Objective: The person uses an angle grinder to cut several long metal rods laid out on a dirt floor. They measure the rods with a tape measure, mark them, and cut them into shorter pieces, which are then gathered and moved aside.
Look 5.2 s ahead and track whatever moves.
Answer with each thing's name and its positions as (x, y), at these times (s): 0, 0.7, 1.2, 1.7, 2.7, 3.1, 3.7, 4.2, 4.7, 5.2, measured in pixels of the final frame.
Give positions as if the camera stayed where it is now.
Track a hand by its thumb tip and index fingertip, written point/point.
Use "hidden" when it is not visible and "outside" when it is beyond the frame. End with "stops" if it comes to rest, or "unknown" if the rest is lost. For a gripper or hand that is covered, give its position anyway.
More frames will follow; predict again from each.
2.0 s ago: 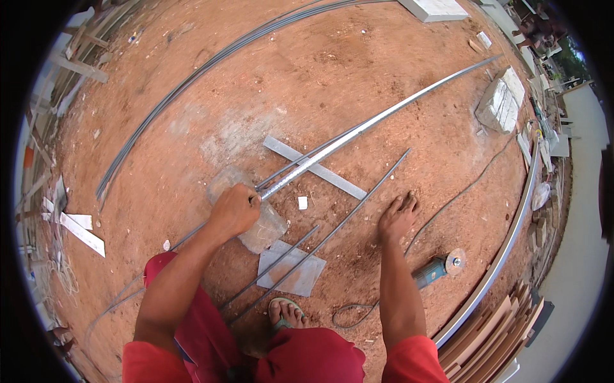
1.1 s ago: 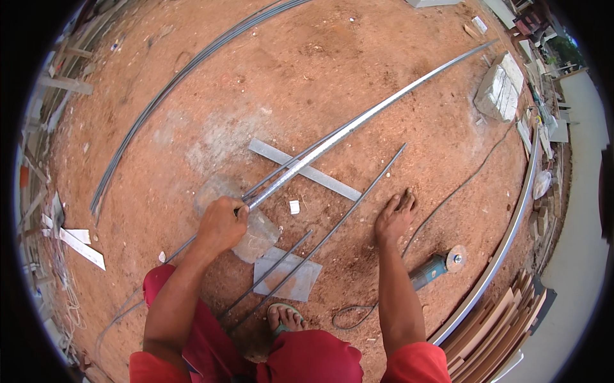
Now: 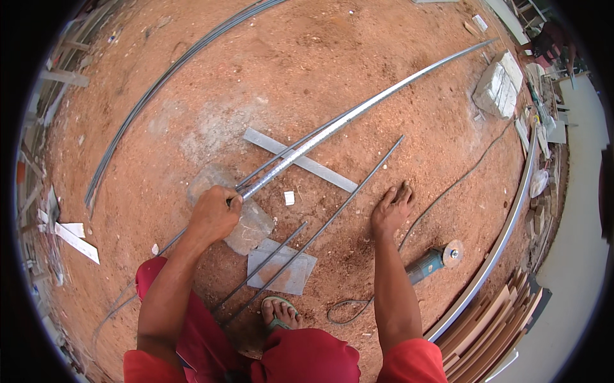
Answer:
tape measure with silver blade: (241, 196) (243, 197) (242, 199) (212, 226) (205, 221) (210, 223) (203, 258) (206, 267) (255, 232) (253, 252)
left hand: (238, 201)/(233, 208) (240, 199)/(232, 208) (239, 202)/(234, 207) (206, 230)/(205, 233) (200, 228)/(197, 231) (208, 228)/(207, 239) (201, 261)/(200, 271) (200, 276)/(202, 271) (246, 246)/(242, 247) (250, 263)/(246, 258)
right hand: (394, 189)/(406, 183) (395, 188)/(407, 183) (396, 188)/(407, 183) (397, 187)/(408, 182) (395, 186)/(406, 182) (392, 184)/(407, 179) (348, 101)/(338, 110) (332, 131)/(314, 139) (363, 122)/(347, 123) (338, 178)/(313, 176)

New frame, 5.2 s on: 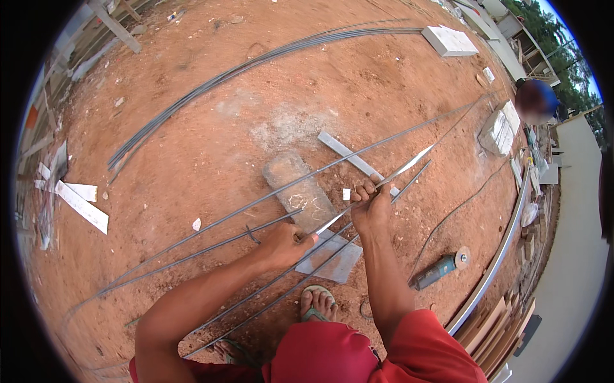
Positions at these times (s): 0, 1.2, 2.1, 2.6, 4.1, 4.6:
tape measure with silver blade: (315, 235) (250, 282) (237, 278) stops
teal angle grinder: (440, 268) (440, 268) (440, 268) (444, 267) (413, 268) (410, 270)
left hand: (316, 240)/(304, 241) (258, 286)/(252, 275) (247, 290)/(246, 259) (263, 289)/(264, 273) (384, 325)/(388, 294) (378, 320)/(382, 294)
right hand: (392, 180)/(374, 176) (330, 229)/(307, 233) (359, 267)/(359, 268) (435, 262)/(436, 269) (422, 279)/(405, 262) (432, 282)/(406, 259)

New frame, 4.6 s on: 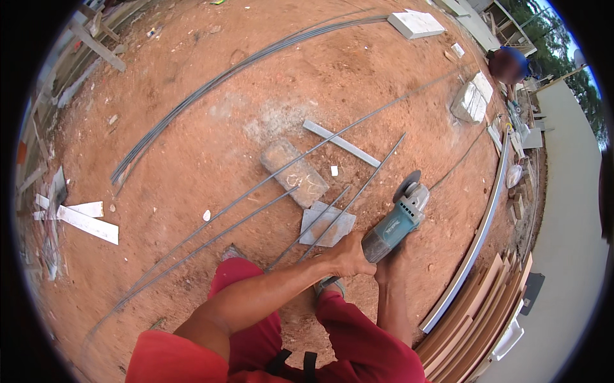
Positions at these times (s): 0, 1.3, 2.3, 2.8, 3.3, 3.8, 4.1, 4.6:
teal angle grinder: (396, 223) (371, 163) (336, 157) stops
left hand: (376, 270)/(377, 249) (274, 176)/(263, 179) (261, 189)/(249, 200) (261, 188)/(252, 200) (262, 189)/(255, 198) (262, 188)/(251, 201) stops
right hand: (418, 232)/(392, 216) (365, 177)/(376, 165) (338, 171)/(349, 159) (340, 170)/(348, 158) (340, 169)/(349, 160) stops

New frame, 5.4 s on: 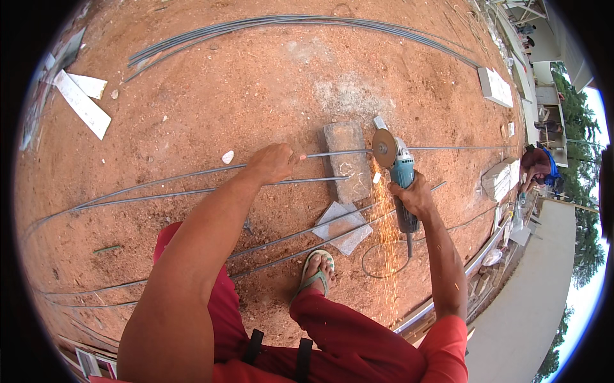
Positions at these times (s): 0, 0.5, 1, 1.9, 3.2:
teal angle grinder: (402, 172) (402, 173) (402, 173) (418, 220) (401, 285)
long thin metal rod: (340, 152) (340, 153) (341, 152) (325, 141) (327, 141)
left hand: (306, 157)/(281, 163) (305, 158)/(281, 163) (307, 156)/(284, 161) (287, 149)/(279, 157) (280, 146)/(260, 155)
right hand: (392, 186)/(400, 183) (392, 187)/(400, 183) (395, 187)/(403, 183) (417, 222)/(413, 222) (398, 278)/(396, 280)

